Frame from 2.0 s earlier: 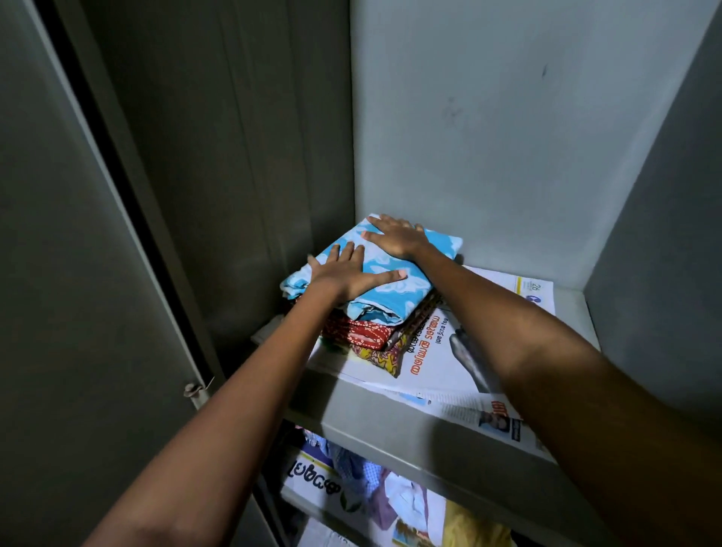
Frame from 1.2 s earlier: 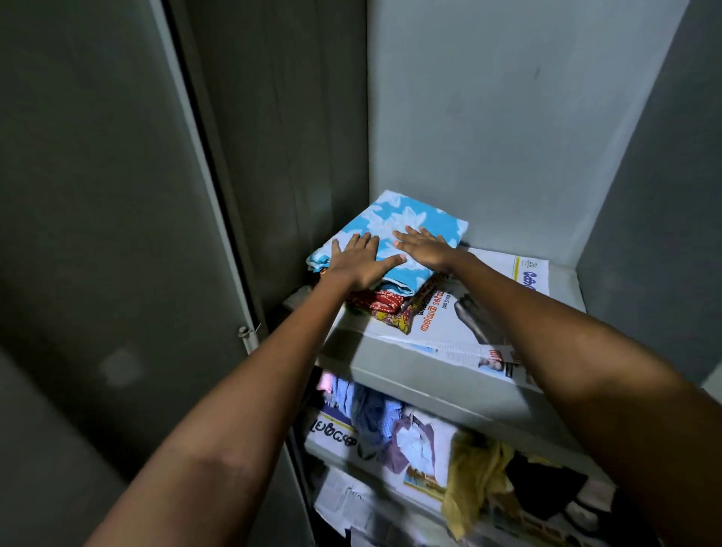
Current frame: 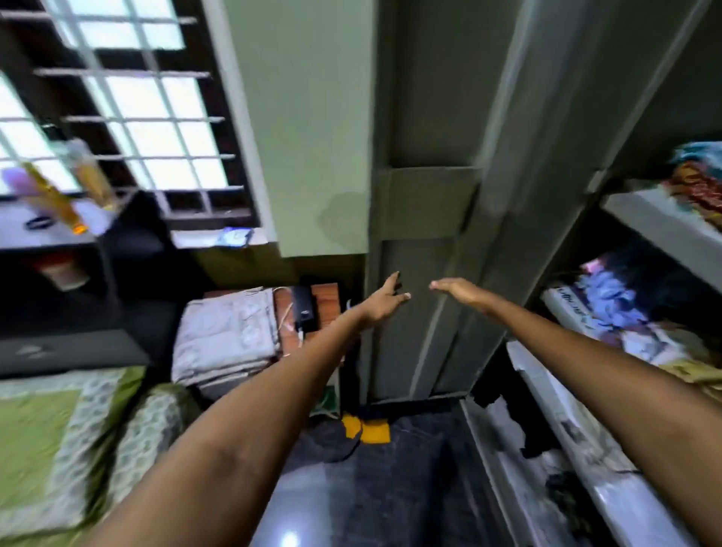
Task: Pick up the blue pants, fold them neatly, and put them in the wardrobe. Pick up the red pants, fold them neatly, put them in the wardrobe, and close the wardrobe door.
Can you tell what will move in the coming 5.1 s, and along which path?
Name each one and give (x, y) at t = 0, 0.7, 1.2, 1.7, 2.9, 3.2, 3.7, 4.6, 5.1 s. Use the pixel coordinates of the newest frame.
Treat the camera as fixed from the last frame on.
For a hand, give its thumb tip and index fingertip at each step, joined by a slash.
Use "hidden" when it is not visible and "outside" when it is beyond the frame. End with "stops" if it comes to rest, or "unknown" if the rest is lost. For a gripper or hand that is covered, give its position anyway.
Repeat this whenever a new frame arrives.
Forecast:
left hand: (416, 293)/(403, 271) outside unknown
right hand: (442, 286)/(442, 288) outside outside unknown

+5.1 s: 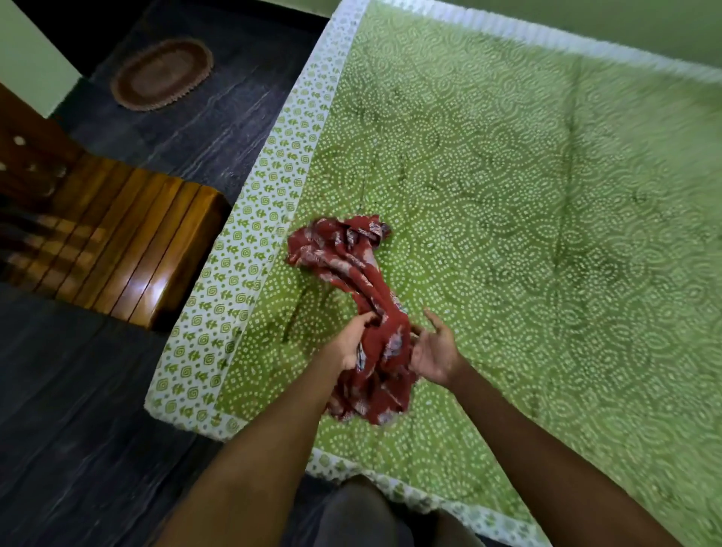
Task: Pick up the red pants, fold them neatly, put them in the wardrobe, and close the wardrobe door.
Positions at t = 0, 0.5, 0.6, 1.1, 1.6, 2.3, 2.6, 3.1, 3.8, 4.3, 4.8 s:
red patterned garment: (370, 316) (408, 366) (419, 370) (469, 365) (541, 333) (546, 299) (545, 279) (567, 267) (569, 266) (557, 272) (555, 268)
left hand: (384, 319)/(405, 337) (433, 343)/(463, 364) (450, 344)/(480, 367) (597, 391)/(536, 357) (615, 306)/(678, 338) (532, 212)/(561, 249) (536, 126)/(536, 128) (563, 75)/(596, 80) (547, 84)/(585, 64) (518, 119)/(558, 89) (524, 84)/(510, 75)
right hand: (414, 306)/(389, 326) (464, 331)/(447, 339) (511, 322)/(498, 334) (656, 327)/(652, 356) outside outside outside outside outside outside outside

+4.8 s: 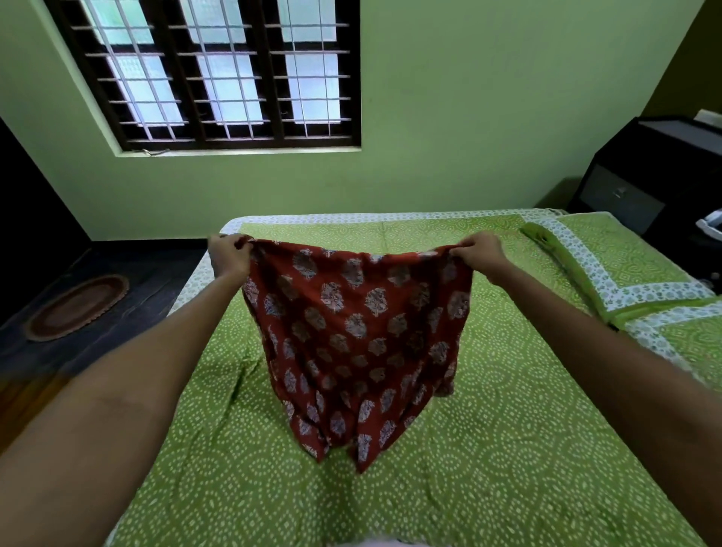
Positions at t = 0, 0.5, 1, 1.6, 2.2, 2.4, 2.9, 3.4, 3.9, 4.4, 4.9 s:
red patterned garment: (357, 336) (355, 357) (380, 347) (377, 333) (387, 320) (394, 319) (456, 319) (532, 318) (626, 251) (598, 313) (545, 405)
left hand: (245, 245)/(243, 244) (348, 246)/(355, 246) (375, 233)/(397, 234) (355, 233)/(359, 230) (343, 229)/(343, 219) (354, 234)/(356, 223) (422, 222)/(428, 212) (529, 215)/(527, 217) (603, 167)/(603, 170) (544, 328)/(547, 324) (471, 470)/(475, 467)
right hand: (449, 255)/(450, 255) (371, 249)/(363, 246) (385, 236)/(370, 234) (435, 310)/(422, 289) (453, 239)/(453, 233) (464, 239)/(471, 242) (524, 235)/(556, 250) (640, 245)/(641, 258) outside/(714, 207) (661, 373)/(651, 364) outside/(566, 535)

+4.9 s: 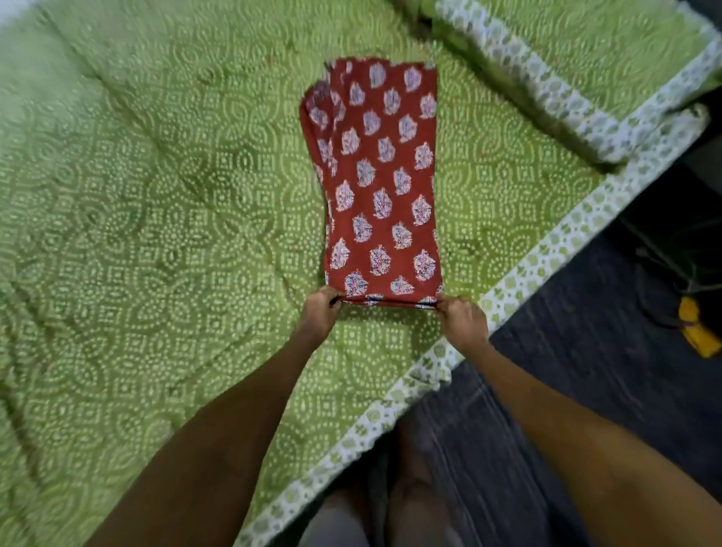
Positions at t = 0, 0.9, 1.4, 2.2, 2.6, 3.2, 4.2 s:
red patterned garment: (378, 183) (380, 201) (378, 203) (375, 215) stops
left hand: (335, 303)/(339, 296) (389, 293)/(372, 267) (392, 296)/(372, 265) (338, 226)/(337, 220) (328, 184)/(334, 186) (341, 207)/(351, 216) (216, 164)/(216, 163)
right hand: (446, 306)/(438, 297) (397, 281)/(409, 259) (406, 219)/(424, 199) (347, 260)/(359, 241) (333, 248)/(351, 242) (338, 246)/(355, 241) (320, 239)/(320, 228)

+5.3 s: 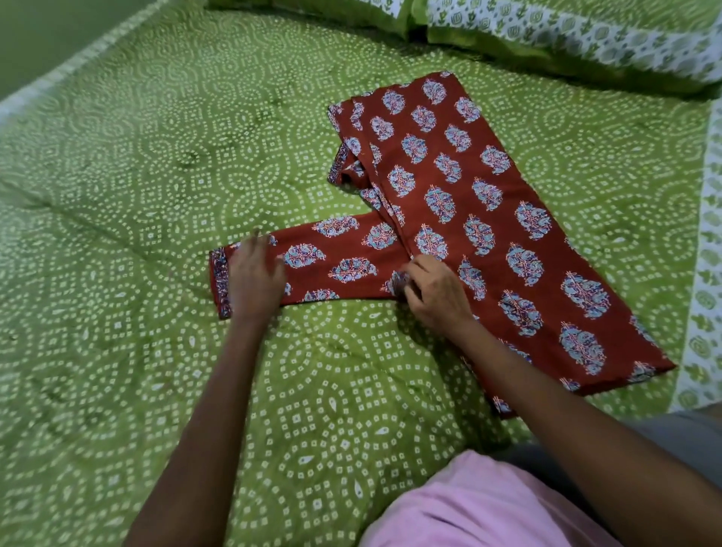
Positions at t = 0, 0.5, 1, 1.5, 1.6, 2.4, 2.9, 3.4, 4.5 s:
left hand: (282, 255)/(263, 233) (371, 196)/(358, 205) (279, 217)/(278, 219) (246, 219)/(239, 215) (228, 235)/(213, 221) (216, 281)/(204, 273) (216, 247)/(205, 257) (207, 243)/(205, 257) (398, 260)/(399, 235)
right hand: (407, 282)/(404, 276) (433, 257)/(441, 254) (390, 270)/(397, 246) (417, 273)/(407, 274) (422, 274)/(413, 275) (420, 291)/(417, 295) (411, 307)/(409, 291) (410, 296)/(406, 294) (419, 276)/(405, 264)

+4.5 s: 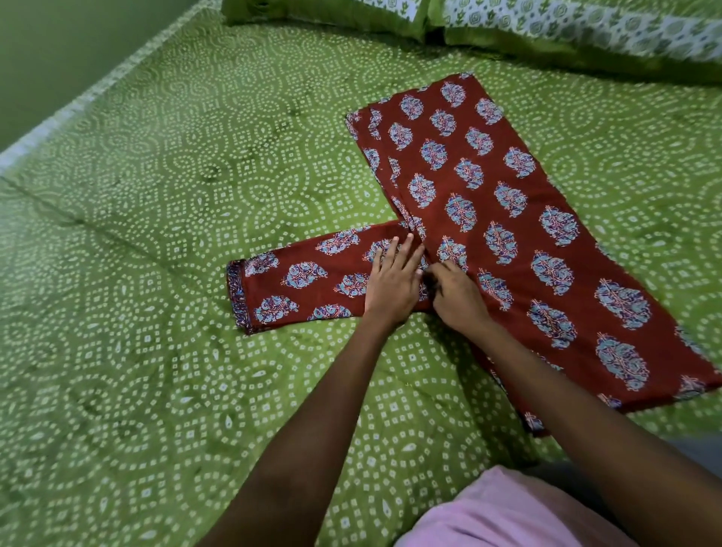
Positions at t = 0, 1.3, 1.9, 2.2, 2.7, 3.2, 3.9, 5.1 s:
red patterned garment: (494, 250) (495, 248) (477, 252) (477, 253) (473, 250) (477, 247) (478, 255) (468, 256)
left hand: (420, 268)/(421, 243) (422, 208)/(407, 199) (397, 145)/(388, 144) (395, 137)/(383, 145) (367, 141)/(360, 142) (532, 254)/(527, 227) (526, 220)/(540, 199) (345, 116)/(339, 125)
right hand: (442, 285)/(427, 273) (504, 302)/(536, 264) (461, 236)/(473, 207) (460, 238)/(471, 212) (462, 239)/(471, 211) (521, 268)/(537, 241) (527, 236)/(549, 212) (524, 238)/(544, 219)

